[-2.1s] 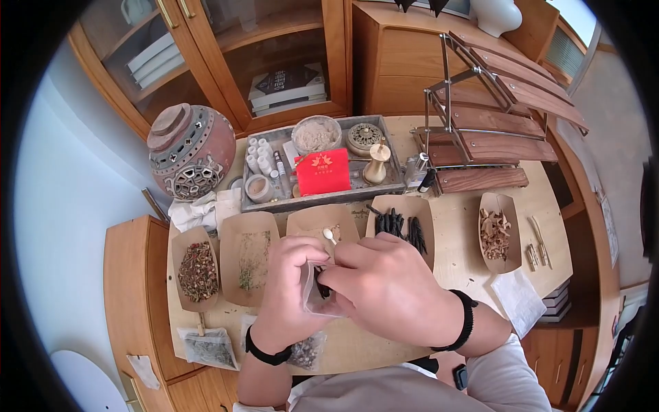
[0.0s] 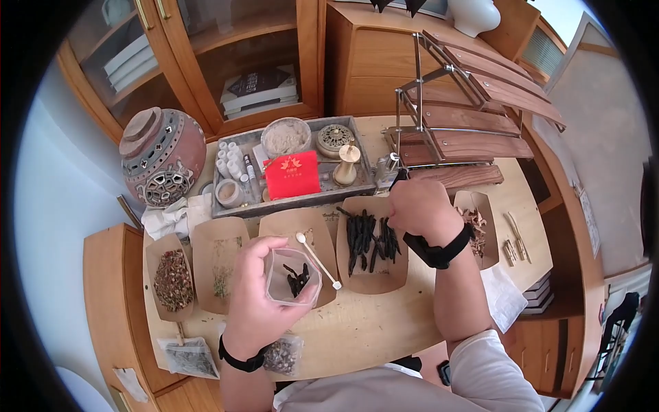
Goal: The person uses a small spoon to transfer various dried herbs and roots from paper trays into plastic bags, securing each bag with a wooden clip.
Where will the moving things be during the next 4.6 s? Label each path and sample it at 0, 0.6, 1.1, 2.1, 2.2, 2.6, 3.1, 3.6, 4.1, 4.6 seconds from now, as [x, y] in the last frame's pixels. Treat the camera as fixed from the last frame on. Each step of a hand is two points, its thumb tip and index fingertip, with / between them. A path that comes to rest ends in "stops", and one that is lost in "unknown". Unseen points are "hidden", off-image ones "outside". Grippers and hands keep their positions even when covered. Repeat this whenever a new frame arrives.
small translucent plastic bag: hidden [293, 278] [293, 277] [285, 268] [279, 265] [283, 268] stops
long thin black dried root: hidden hidden hidden [377, 294] [377, 294] [373, 266] [368, 230] [283, 281] hidden hidden
right hand: [398, 215]/[400, 212] [390, 223]/[394, 214] [385, 223]/[389, 215] [339, 220]/[349, 212] [365, 233]/[381, 228] [385, 275]/[399, 269] [369, 246]/[372, 236] [298, 266]/[297, 256] [349, 223]/[354, 211] [343, 223]/[340, 214]

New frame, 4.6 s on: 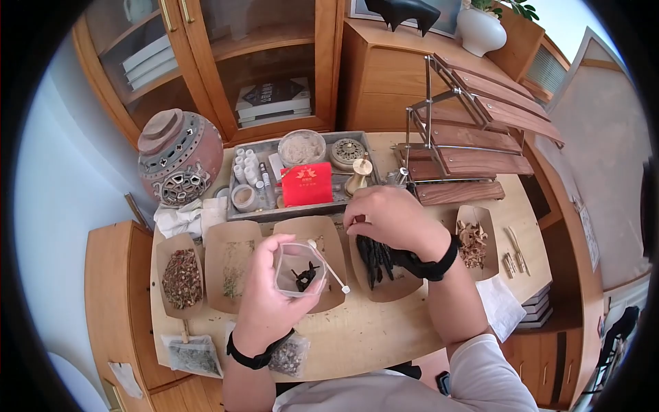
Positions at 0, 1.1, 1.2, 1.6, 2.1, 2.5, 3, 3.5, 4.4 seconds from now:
right hand: [354, 231]/[352, 222] [311, 279]/[307, 263] [309, 280]/[304, 263] [370, 203]/[357, 177] [433, 174]/[403, 179] [392, 191]/[392, 181] [367, 231]/[368, 225] [374, 235]/[377, 228] [324, 282]/[322, 272]

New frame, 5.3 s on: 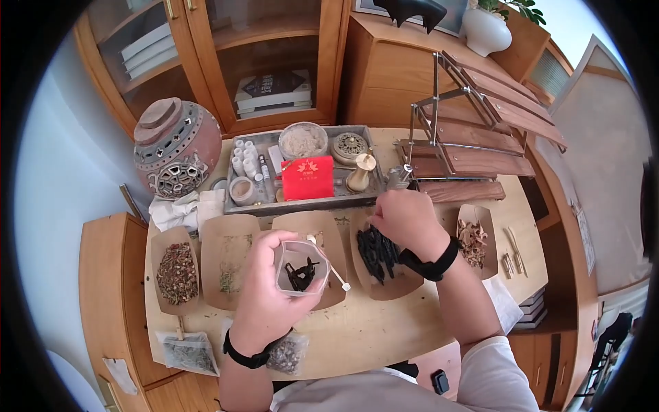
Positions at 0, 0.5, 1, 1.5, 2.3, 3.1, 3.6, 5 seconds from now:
black dried root piece: hidden [380, 226] [304, 263] hidden hidden hidden hidden hidden
thick black dried root piece: hidden hidden hidden hidden [364, 235] [370, 234] [364, 258] hidden
right hand: [373, 220]/[385, 216] [385, 215]/[391, 213] [330, 280]/[321, 264] [316, 274]/[304, 265] [363, 241]/[363, 231] [370, 245]/[370, 233] [386, 261]/[392, 247] [372, 233]/[379, 228]

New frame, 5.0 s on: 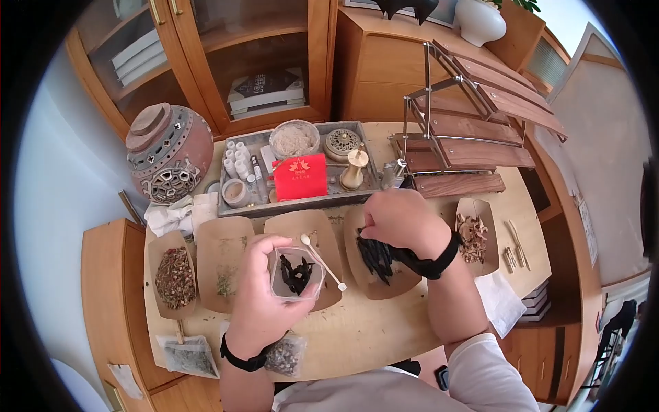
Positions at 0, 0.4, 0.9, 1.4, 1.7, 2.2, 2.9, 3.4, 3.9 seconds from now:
black dried root piece: hidden [363, 232] [353, 233] [286, 277] [287, 277] hidden hidden hidden hidden
curved black dried root piece: hidden hidden hidden hidden hidden hidden [364, 227] [357, 210] [283, 276]
right hand: [367, 231]/[374, 226] [367, 237]/[375, 228] [365, 227]/[369, 217] [304, 278]/[296, 273] [302, 276]/[296, 270] [390, 209]/[394, 207] [383, 218]/[383, 216] [370, 208]/[372, 197] [298, 281]/[289, 276]

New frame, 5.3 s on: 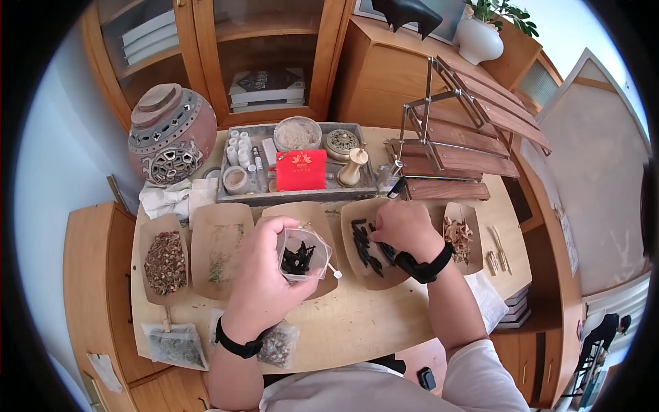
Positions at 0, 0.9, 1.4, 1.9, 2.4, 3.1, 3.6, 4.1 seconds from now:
black dried root piece: [373, 229] [295, 250] [306, 243] hidden hidden hidden hidden hidden
short black dried root piece: hidden hidden hidden hidden hidden [307, 236] [288, 254] hidden
right hand: [375, 235]/[384, 230] [305, 251]/[297, 239] [319, 237]/[313, 226] [363, 224]/[366, 220] [363, 249]/[368, 242] [320, 252]/[320, 238] [300, 251]/[292, 243] [367, 218]/[369, 213]

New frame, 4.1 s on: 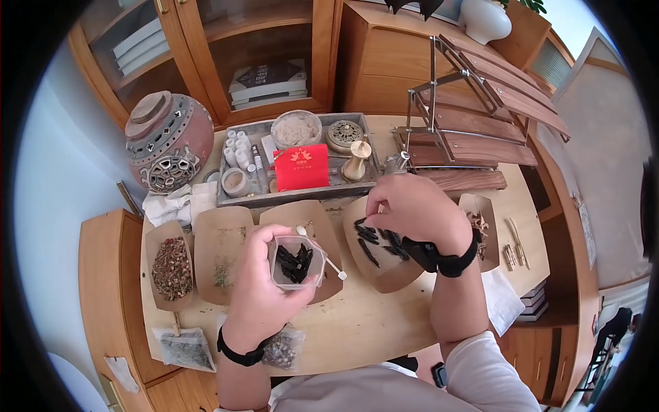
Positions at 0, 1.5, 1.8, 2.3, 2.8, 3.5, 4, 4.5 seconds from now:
short black dried root piece: hidden hidden hidden hidden hidden hidden [302, 243] [278, 263]
right hand: [371, 218]/[373, 212] [300, 251]/[296, 241] [291, 254]/[284, 247] [374, 192]/[374, 190] [397, 204]/[395, 203] [383, 215]/[383, 211] [309, 249]/[314, 236] [286, 265]/[284, 254]

